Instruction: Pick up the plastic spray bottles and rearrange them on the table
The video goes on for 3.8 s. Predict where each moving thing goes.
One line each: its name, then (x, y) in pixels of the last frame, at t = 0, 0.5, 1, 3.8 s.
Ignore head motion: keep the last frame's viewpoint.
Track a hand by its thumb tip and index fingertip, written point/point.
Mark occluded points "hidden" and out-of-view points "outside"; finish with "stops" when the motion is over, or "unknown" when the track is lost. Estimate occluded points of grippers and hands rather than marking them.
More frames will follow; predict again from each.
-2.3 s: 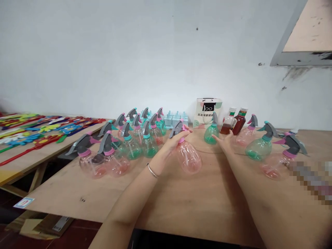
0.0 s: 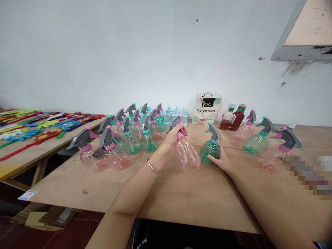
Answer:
pink spray bottle: (186, 149) (187, 151) (155, 152) (139, 152)
green spray bottle: (211, 149) (211, 148) (211, 149) (189, 153)
pink spray bottle: (275, 156) (275, 156) (275, 156) (226, 147)
left hand: (185, 125)/(185, 131) (190, 127)/(189, 132) (166, 136)/(164, 135) (197, 123)/(199, 127)
right hand: (207, 155)/(212, 144) (207, 156)/(213, 142) (207, 155)/(212, 143) (218, 151)/(229, 139)

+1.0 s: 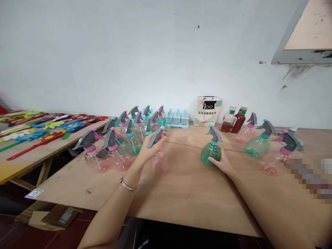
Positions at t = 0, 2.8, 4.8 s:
pink spray bottle: (157, 154) (141, 153) (141, 153)
green spray bottle: (212, 151) (190, 154) (193, 151)
pink spray bottle: (277, 159) (227, 149) hidden
left hand: (168, 138)/(166, 137) (198, 126)/(200, 129) (192, 120)/(196, 126)
right hand: (208, 157)/(213, 144) (218, 153)/(230, 142) unknown

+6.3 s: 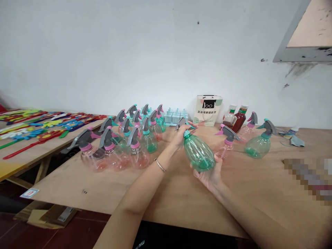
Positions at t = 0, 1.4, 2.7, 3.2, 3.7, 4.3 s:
green spray bottle: (198, 149) (172, 119) (175, 120) stops
pink spray bottle: (225, 148) (220, 148) (193, 151) (181, 159) (185, 153) (187, 155)
green spray bottle: (259, 143) (259, 143) (234, 142) (214, 149) stops
left hand: (191, 124)/(192, 125) (178, 126)/(168, 120) (196, 137)/(197, 131) (193, 136)/(194, 140) (187, 130)/(187, 135) (191, 129)/(192, 137)
right hand: (213, 152)/(198, 153) (214, 150)/(226, 142) (225, 148)/(235, 142) (209, 159)/(215, 145) stops

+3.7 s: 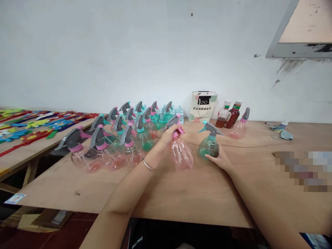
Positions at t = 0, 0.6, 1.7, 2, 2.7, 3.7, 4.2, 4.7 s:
pink spray bottle: (181, 150) (182, 152) (164, 135) (167, 125) stops
green spray bottle: (209, 145) (209, 145) (209, 145) (209, 145) (208, 145) (196, 148) (201, 153) (194, 158)
pink spray bottle: (239, 127) (239, 127) (239, 127) (239, 127) (239, 127) (240, 127) (228, 133) (210, 146)
left hand: (182, 127)/(183, 132) (186, 126)/(187, 134) (168, 126)/(162, 120) (172, 132)/(159, 123) (170, 131)/(159, 123) (202, 139)/(194, 130) (199, 140)/(191, 125) (208, 151)/(193, 132)
right hand: (205, 154)/(211, 141) (205, 155)/(211, 141) (205, 154)/(211, 141) (204, 154)/(211, 141) (204, 154)/(211, 141) (234, 127)/(252, 127) (220, 134)/(233, 131) (201, 151)/(213, 143)

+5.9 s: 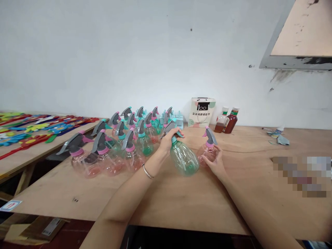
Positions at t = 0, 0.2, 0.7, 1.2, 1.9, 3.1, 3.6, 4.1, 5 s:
green spray bottle: (183, 154) (182, 155) (181, 158) (181, 156) (163, 145) (161, 144) (162, 141) (162, 142) (164, 143)
pink spray bottle: (209, 153) (208, 153) (208, 153) (208, 152) (207, 153) (196, 152) (200, 157) (195, 158) (196, 158)
left hand: (180, 128)/(181, 134) (182, 129)/(185, 132) (182, 129)/(186, 135) (182, 130)/(184, 139) (167, 131)/(160, 126) (187, 168)/(187, 160) (168, 146)/(152, 135) (169, 148)/(158, 137) (171, 150)/(160, 139)
right hand: (201, 156)/(212, 146) (201, 156)/(213, 146) (201, 156)/(213, 146) (201, 156)/(212, 146) (205, 150)/(212, 134) (198, 131)/(194, 130) (194, 132)/(194, 136) (192, 133)/(190, 137) (194, 132)/(192, 136)

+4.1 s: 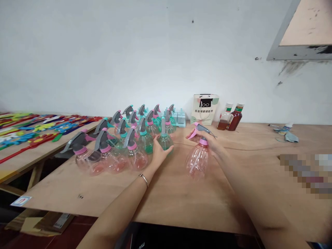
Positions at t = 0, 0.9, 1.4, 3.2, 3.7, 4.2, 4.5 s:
green spray bottle: (164, 140) (166, 141) (167, 142) (170, 144) (183, 151) (194, 158) (196, 157)
pink spray bottle: (198, 156) (198, 156) (196, 155) (243, 129) stops
left hand: (172, 146)/(160, 135) (174, 148)/(163, 137) (174, 149)/(164, 136) (176, 152)/(167, 138) (187, 160)/(179, 144) (178, 148)/(176, 140) (172, 128)/(160, 121)
right hand: (194, 131)/(192, 134) (197, 130)/(195, 133) (197, 130)/(195, 133) (235, 129)/(250, 131) (212, 131)/(213, 119) (186, 145)/(185, 136) (189, 147)/(185, 138)

